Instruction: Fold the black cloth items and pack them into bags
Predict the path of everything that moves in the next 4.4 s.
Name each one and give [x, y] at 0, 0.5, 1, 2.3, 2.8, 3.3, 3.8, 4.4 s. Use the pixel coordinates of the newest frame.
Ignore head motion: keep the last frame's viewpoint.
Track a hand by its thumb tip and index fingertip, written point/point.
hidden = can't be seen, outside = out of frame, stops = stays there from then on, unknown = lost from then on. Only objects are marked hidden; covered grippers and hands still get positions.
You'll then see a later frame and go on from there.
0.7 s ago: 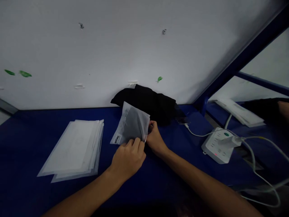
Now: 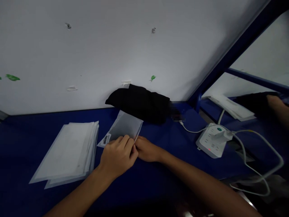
frosted zip bag containing black cloth: [123, 130] [122, 130] [124, 128] [132, 134] [135, 148] [105, 125] [68, 111] [65, 110]
left hand: [132, 145]/[131, 148] [127, 157]/[139, 143] [128, 144]/[126, 148] [143, 157]/[143, 161] [157, 187]/[155, 187] [89, 114]/[89, 114] [56, 105]/[41, 100] [87, 117]/[84, 116]
right hand: [131, 150]/[127, 154] [142, 139]/[137, 140] [130, 147]/[133, 150] [141, 122]/[142, 128] [142, 120]/[142, 126] [135, 128]/[135, 131] [130, 144]/[128, 141] [141, 126]/[140, 125]

